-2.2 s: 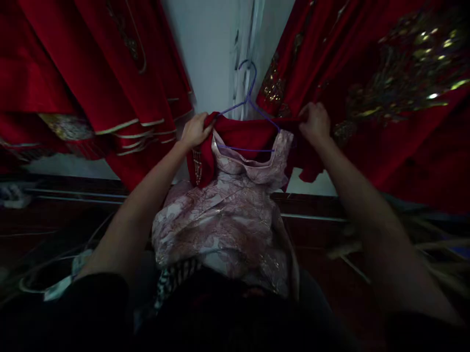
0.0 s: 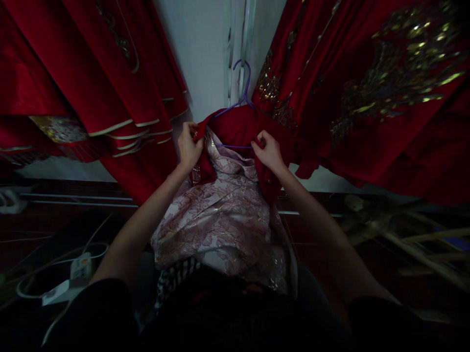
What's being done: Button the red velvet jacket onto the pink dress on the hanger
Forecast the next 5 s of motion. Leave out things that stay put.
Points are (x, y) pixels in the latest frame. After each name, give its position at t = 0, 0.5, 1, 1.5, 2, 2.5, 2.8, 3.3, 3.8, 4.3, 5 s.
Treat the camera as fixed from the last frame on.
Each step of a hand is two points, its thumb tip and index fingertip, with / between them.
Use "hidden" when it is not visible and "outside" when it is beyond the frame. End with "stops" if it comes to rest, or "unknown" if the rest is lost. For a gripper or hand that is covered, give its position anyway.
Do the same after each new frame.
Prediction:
red velvet jacket: (242, 132) (238, 136) (238, 138) (238, 138) (238, 138) (239, 138) (239, 139) stops
left hand: (201, 133)/(200, 124) (236, 156)/(235, 149) (232, 156)/(229, 151) (237, 156)/(236, 154) (237, 157)/(238, 157) (238, 159)/(241, 159) (236, 152)/(244, 155) (230, 161)/(240, 164) (210, 161)/(205, 162) (214, 165)/(211, 162) (216, 165)/(214, 160)
right hand: (253, 143)/(260, 144) (237, 151)/(242, 149) (240, 154)/(241, 149) (241, 151)/(238, 148) (240, 154)/(241, 149) (241, 156)/(242, 150) (239, 158)/(248, 137) (258, 170)/(261, 153) (250, 176)/(245, 167) (230, 168)/(220, 162) (223, 166)/(217, 159)

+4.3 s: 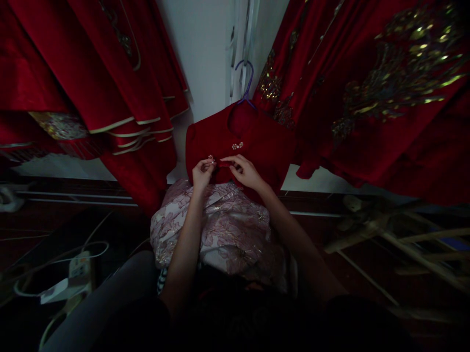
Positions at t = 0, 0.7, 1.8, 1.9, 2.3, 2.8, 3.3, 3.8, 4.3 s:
left hand: (215, 164)/(212, 161) (217, 163)/(216, 159) (217, 173)/(213, 168) unknown
right hand: (232, 167)/(222, 160) (224, 164)/(218, 157) (228, 169)/(225, 166) (234, 178)/(232, 174) (242, 185)/(242, 181) (240, 188)/(240, 181) (242, 186)/(245, 182) (227, 186)/(231, 183) (230, 183)/(231, 180)

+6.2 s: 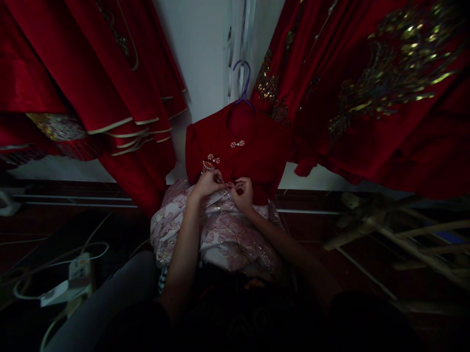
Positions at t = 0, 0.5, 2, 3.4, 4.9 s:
red velvet jacket: (238, 143) (238, 143) (237, 143) (245, 149) (239, 127)
left hand: (228, 186)/(223, 182) (228, 188)/(223, 183) (218, 162)/(216, 164) (240, 147)/(242, 145) (188, 124)/(186, 116)
right hand: (234, 186)/(237, 182) (236, 187)/(237, 185) (236, 193)/(234, 188) (231, 186)/(238, 180) (274, 124)/(275, 127)

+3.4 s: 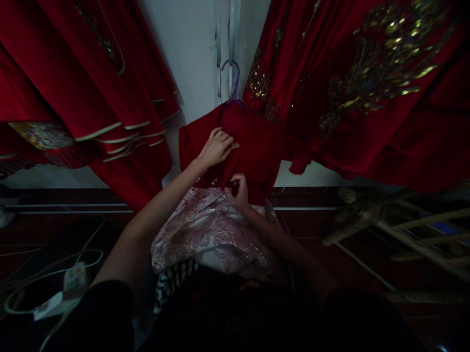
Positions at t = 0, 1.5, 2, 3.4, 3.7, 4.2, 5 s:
red velvet jacket: (239, 149) (232, 127) (233, 136) (234, 157) stops
pink brocade dress: (222, 228) (222, 228) (222, 228) (225, 212) (224, 215) stops
left hand: (233, 148)/(235, 145) (180, 126)/(178, 118) (188, 144)/(182, 150) (185, 140)/(182, 146) (187, 154)/(182, 161) (234, 159)/(233, 160) (230, 167)/(229, 166)
right hand: (226, 187)/(232, 181) (267, 122)/(268, 125) (269, 122)/(273, 136) (293, 130)/(289, 131) (284, 146)/(283, 147) (282, 136)/(282, 137) (294, 141)/(293, 141)

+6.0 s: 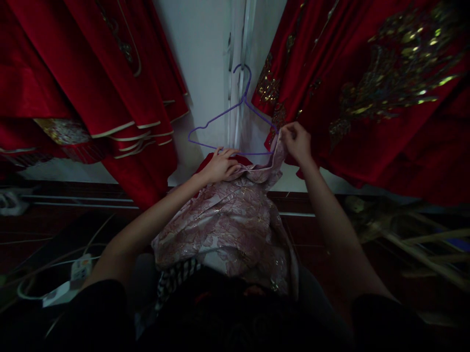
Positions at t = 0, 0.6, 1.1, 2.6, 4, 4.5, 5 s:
red velvet jacket: (242, 160) (242, 160) (242, 160) (196, 180) (205, 150) (200, 152) (199, 150)
left hand: (239, 168)/(238, 169) (191, 137)/(190, 147) (187, 141)/(186, 151) (203, 181)/(198, 167) (213, 120)/(211, 124) (207, 130)/(204, 129) (206, 130)/(204, 127)
right hand: (284, 127)/(283, 130) (288, 119)/(287, 122) (288, 120)/(287, 122) (282, 125)/(281, 129) (261, 122)/(270, 131) unknown

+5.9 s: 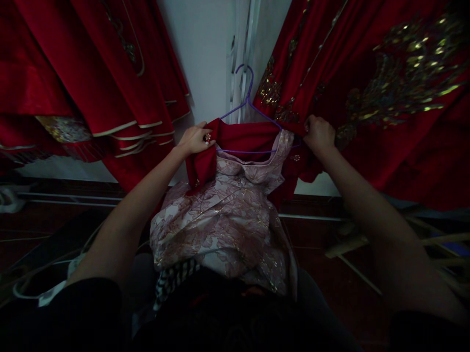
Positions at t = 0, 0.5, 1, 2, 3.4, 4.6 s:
red velvet jacket: (242, 138) (243, 137) (243, 139) (240, 137) (242, 138) (239, 148)
left hand: (214, 142)/(211, 138) (216, 142)/(212, 139) (218, 144)/(214, 141) (237, 155)/(237, 148) (242, 158)/(241, 157) (229, 155)/(245, 154)
right hand: (307, 129)/(306, 125) (302, 144)/(301, 131) (265, 137)/(271, 128) (241, 156)/(241, 150) (245, 155)/(242, 147) (251, 135)/(251, 125)

